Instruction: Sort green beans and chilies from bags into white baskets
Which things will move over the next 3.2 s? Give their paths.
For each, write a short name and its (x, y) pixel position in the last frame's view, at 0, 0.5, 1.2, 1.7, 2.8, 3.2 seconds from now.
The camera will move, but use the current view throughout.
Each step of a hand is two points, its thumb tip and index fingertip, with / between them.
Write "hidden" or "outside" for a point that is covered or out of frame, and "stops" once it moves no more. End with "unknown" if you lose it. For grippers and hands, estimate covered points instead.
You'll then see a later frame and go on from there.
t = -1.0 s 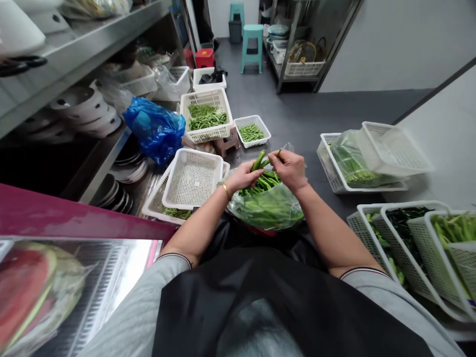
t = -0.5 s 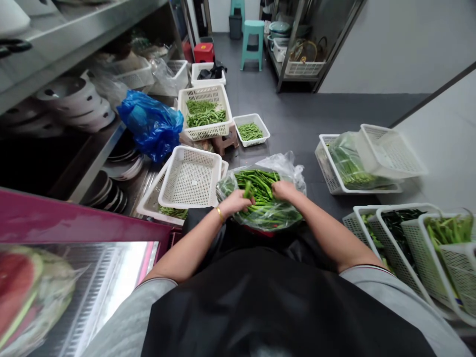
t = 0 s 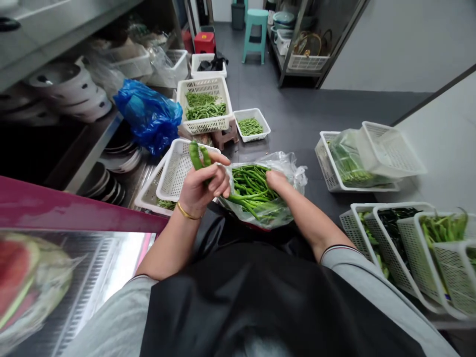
bunch of green chilies: (208, 174) (244, 176) (249, 168) (231, 167) (241, 174) (244, 177)
left hand: (222, 165)/(229, 165) (258, 176)/(253, 178) (262, 175)/(261, 167) (245, 163)/(241, 169) (254, 174)/(251, 173) (257, 178)/(254, 173)
right hand: (269, 179)/(270, 179) (260, 167)/(260, 169) (259, 162)/(259, 164) (265, 182)/(270, 180) (262, 165)/(265, 169) (258, 156)/(259, 156)

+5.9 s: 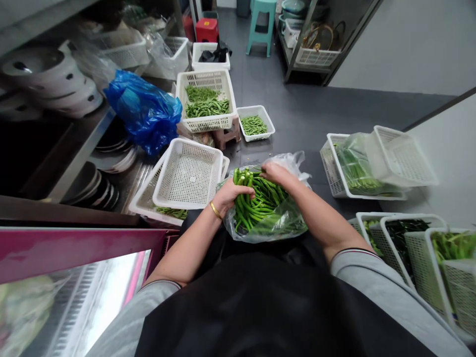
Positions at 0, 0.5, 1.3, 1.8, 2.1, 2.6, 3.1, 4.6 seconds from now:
bunch of green chilies: (243, 189) (251, 190) (239, 196) (235, 202) (248, 197) (228, 202) (214, 187) (197, 164)
left hand: (255, 191)/(252, 188) (261, 190)/(256, 185) (251, 192)/(247, 189) (245, 200)/(246, 191) (256, 201)/(258, 190) (234, 195)/(235, 186) (213, 167)/(218, 170) (205, 151)/(200, 147)
right hand: (261, 174)/(262, 176) (265, 179)/(267, 175) (256, 203)/(262, 206) (262, 201)/(265, 199) (263, 190)/(263, 187) (257, 192)/(264, 190) (260, 200)/(262, 201) (272, 196)/(267, 190)

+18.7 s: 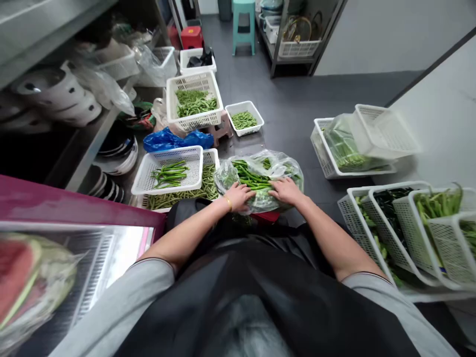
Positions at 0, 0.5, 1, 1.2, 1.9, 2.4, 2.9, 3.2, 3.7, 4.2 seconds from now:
bunch of green chilies: hidden hidden hidden (259, 173) (223, 165) (186, 142) (233, 169) (222, 166) (238, 166) (221, 163)
left hand: (246, 206)/(254, 191) (228, 213)/(226, 216) (254, 189)/(255, 182) (265, 178)/(265, 180) (237, 159)/(237, 165) (194, 128)/(203, 133) (245, 158)/(243, 161) (238, 160)/(236, 159) (249, 159)/(246, 165) (237, 159)/(237, 157)
right hand: (269, 191)/(270, 182) (267, 190)/(262, 188) (266, 170)/(265, 166) (257, 169)/(258, 172) (255, 191)/(256, 189) (258, 180)/(259, 181) (259, 175)/(261, 173) (267, 183)/(268, 183) (258, 174)/(260, 173) (262, 174)/(264, 176)

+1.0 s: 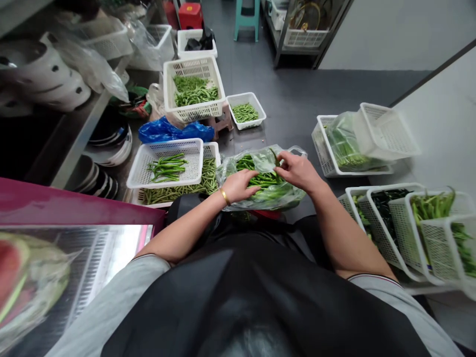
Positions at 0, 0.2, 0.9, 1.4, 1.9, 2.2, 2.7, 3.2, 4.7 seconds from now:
bunch of green chilies: hidden (267, 172) (232, 163) (197, 138) (243, 168) (231, 164) (246, 164) (229, 161) (243, 169)
left hand: (260, 188)/(261, 180) (273, 178)/(272, 180) (248, 157)/(246, 163) (208, 123)/(216, 129) (258, 157)/(254, 160) (249, 159)/(246, 157) (259, 158)/(254, 163) (248, 158)/(247, 154) (256, 167)/(248, 163)
right hand: (274, 169)/(272, 164) (266, 168)/(266, 171) (260, 189)/(260, 187) (264, 179)/(265, 180) (265, 173)/(267, 172) (272, 182)/(272, 182) (264, 173)/(265, 171) (269, 173)/(270, 175) (252, 148)/(254, 150)

